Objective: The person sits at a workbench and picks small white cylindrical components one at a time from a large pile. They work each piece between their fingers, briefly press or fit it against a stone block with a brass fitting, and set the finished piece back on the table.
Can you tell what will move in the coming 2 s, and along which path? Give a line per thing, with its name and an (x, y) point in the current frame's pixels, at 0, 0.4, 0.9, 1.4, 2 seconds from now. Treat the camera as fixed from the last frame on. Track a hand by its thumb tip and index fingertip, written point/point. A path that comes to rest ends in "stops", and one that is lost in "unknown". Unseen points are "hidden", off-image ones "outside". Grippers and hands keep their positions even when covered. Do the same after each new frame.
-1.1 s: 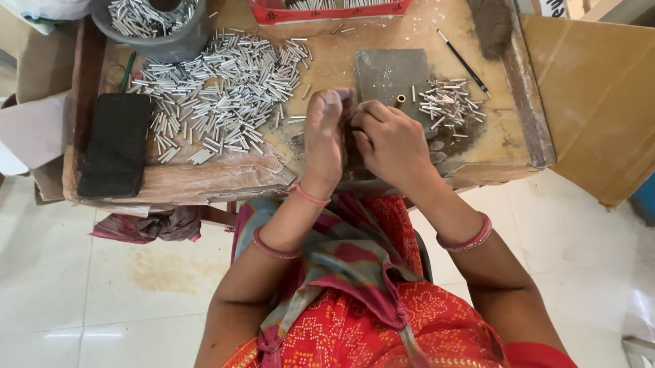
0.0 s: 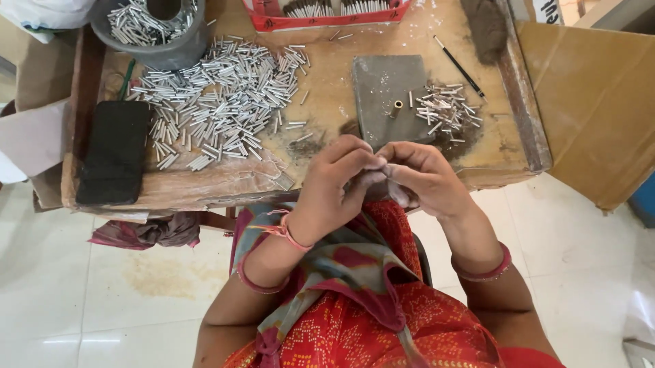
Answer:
small pale cylindrical piece: (383, 167) (376, 167) (370, 183) (375, 175) (385, 176)
small white tube: (304, 137) (304, 137) (304, 136) (304, 135) (381, 186)
left hand: (377, 175)/(380, 159) (374, 171)/(371, 175) (303, 139)/(307, 123) (296, 137)/(299, 127) (373, 183)/(377, 171)
right hand: (390, 166)/(383, 166) (380, 178)/(388, 165) (372, 181)/(374, 179) (376, 179)/(380, 175) (397, 172)/(390, 171)

